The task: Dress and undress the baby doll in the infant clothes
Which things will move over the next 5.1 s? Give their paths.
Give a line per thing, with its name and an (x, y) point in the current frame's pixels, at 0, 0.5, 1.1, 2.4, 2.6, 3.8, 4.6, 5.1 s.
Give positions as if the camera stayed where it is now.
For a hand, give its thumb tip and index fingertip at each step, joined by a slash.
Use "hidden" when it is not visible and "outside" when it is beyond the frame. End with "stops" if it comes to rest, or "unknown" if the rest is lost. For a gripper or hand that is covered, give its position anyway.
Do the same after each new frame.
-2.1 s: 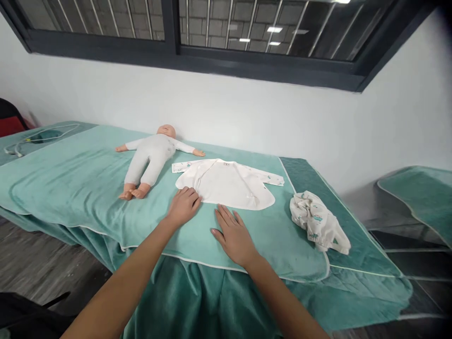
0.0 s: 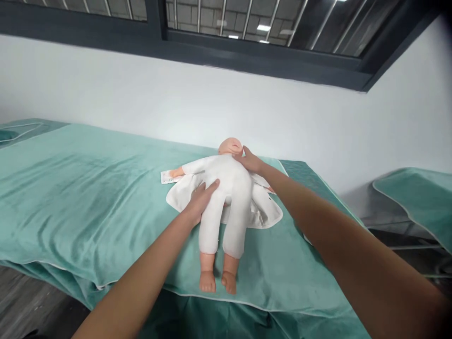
baby doll with white cloth body: (228, 186) (226, 187) (232, 189) (235, 187) (233, 186) (228, 185) (221, 183) (216, 182)
white printed baby shirt: (225, 196) (225, 196) (219, 196) (223, 191) (225, 191) (231, 193) (237, 195) (239, 191)
right hand: (231, 155)/(242, 148) (202, 165)/(199, 157) (206, 163)/(204, 160) (247, 166)/(245, 157) (259, 174)/(255, 174) (267, 173)/(264, 173) (274, 176)/(273, 177) unknown

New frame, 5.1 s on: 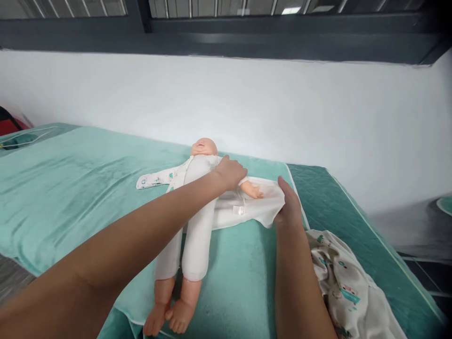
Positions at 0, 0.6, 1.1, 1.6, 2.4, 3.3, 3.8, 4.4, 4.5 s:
white printed baby shirt: (223, 201) (219, 196) (203, 190) (201, 188) (201, 190) (199, 189) (203, 187) stops
left hand: (236, 181)/(238, 179) (245, 185)/(248, 174) (205, 158)/(210, 159) (166, 207)/(171, 198) (157, 221)/(162, 208) (177, 176)/(182, 178) (184, 172)/(183, 167) stops

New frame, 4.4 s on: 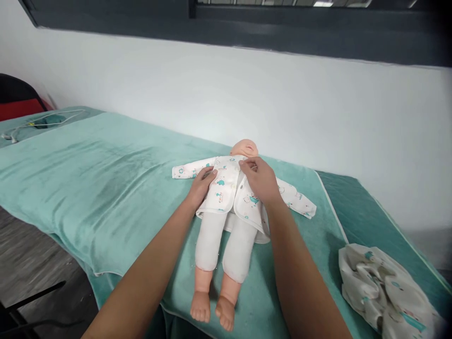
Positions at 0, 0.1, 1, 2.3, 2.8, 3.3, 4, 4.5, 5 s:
white printed baby shirt: (236, 187) (236, 187) (236, 187) (237, 188) (241, 183) (242, 180) (242, 180) (244, 187) (240, 188)
left hand: (218, 169)/(217, 167) (218, 170)/(219, 166) (219, 176)/(224, 180) (216, 175)/(225, 179) (225, 174)/(232, 176) (216, 165)/(226, 168) (207, 170)/(217, 170) (222, 207)/(225, 189) (189, 177)/(190, 182)
right hand: (242, 161)/(245, 164) (237, 159)/(242, 164) (246, 162)/(246, 159) (270, 194)/(268, 198) (268, 190)/(267, 201) unknown

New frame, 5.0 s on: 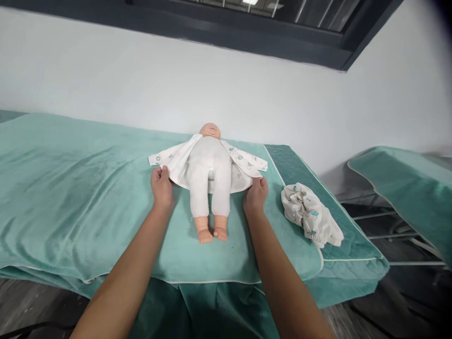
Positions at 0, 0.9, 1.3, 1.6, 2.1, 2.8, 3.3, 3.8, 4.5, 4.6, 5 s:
white printed baby shirt: (210, 161) (211, 163) (212, 164) (214, 164) (218, 165) (196, 205) stops
white printed baby pants: (310, 214) (310, 214) (310, 214) (310, 214) (310, 214) (302, 207) (231, 218) (187, 241) (123, 296) (136, 281) (147, 275)
left hand: (165, 164)/(167, 169) (166, 176)/(159, 172) (187, 179)/(190, 176) (188, 179)/(189, 177) (187, 179)/(188, 177) (192, 211)/(194, 206) (224, 257)/(211, 198) unknown
right hand: (254, 172)/(251, 176) (268, 180)/(268, 185) (231, 182)/(229, 187) (231, 181)/(229, 186) (235, 185)/(232, 187) (309, 230)/(309, 218) (237, 209)/(232, 196) unknown

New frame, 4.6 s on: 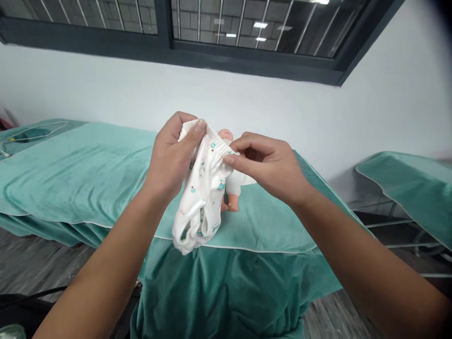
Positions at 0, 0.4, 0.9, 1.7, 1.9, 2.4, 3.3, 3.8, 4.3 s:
white printed baby pants: (202, 186) (204, 191) (229, 196) (222, 199) (226, 194) (221, 204) (226, 192) (227, 199) (228, 216)
left hand: (206, 121)/(203, 133) (205, 124)/(201, 136) (233, 166)/(222, 168) (234, 176)/(230, 178) (228, 162)/(230, 158) (233, 181)/(234, 174) (227, 157)/(234, 157) (235, 178)/(238, 179) (237, 201)/(234, 206)
right hand: (226, 158)/(228, 158) (220, 170)/(231, 174) (241, 143)/(243, 158) (241, 150)/(230, 156) (235, 169)/(225, 175) (242, 150)/(227, 155) (237, 157)/(221, 159) (241, 171)/(234, 169) (238, 201)/(237, 200)

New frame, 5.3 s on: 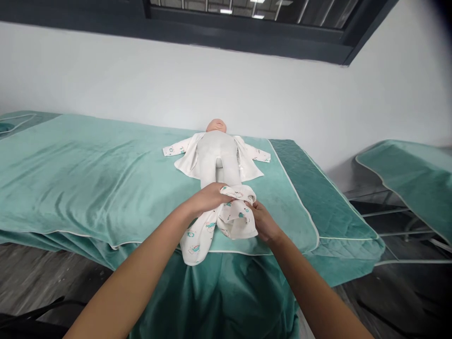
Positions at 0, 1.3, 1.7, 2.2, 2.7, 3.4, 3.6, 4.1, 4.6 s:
white printed baby pants: (222, 218) (232, 196) (230, 191) (228, 180) (224, 179) (221, 179) stops
left hand: (239, 198)/(237, 199) (240, 168)/(238, 165) (235, 163)/(234, 160) (227, 155)/(229, 150) (219, 160)/(219, 156) (214, 155)/(215, 157) (215, 157)/(215, 159) stops
right hand: (241, 202)/(235, 202) (246, 180)/(239, 179) (244, 177)/(241, 173) (242, 163)/(242, 158) (221, 160)/(223, 157) (220, 171)/(216, 169) (218, 169)/(215, 169) (218, 159)/(213, 159) (219, 169)/(214, 168)

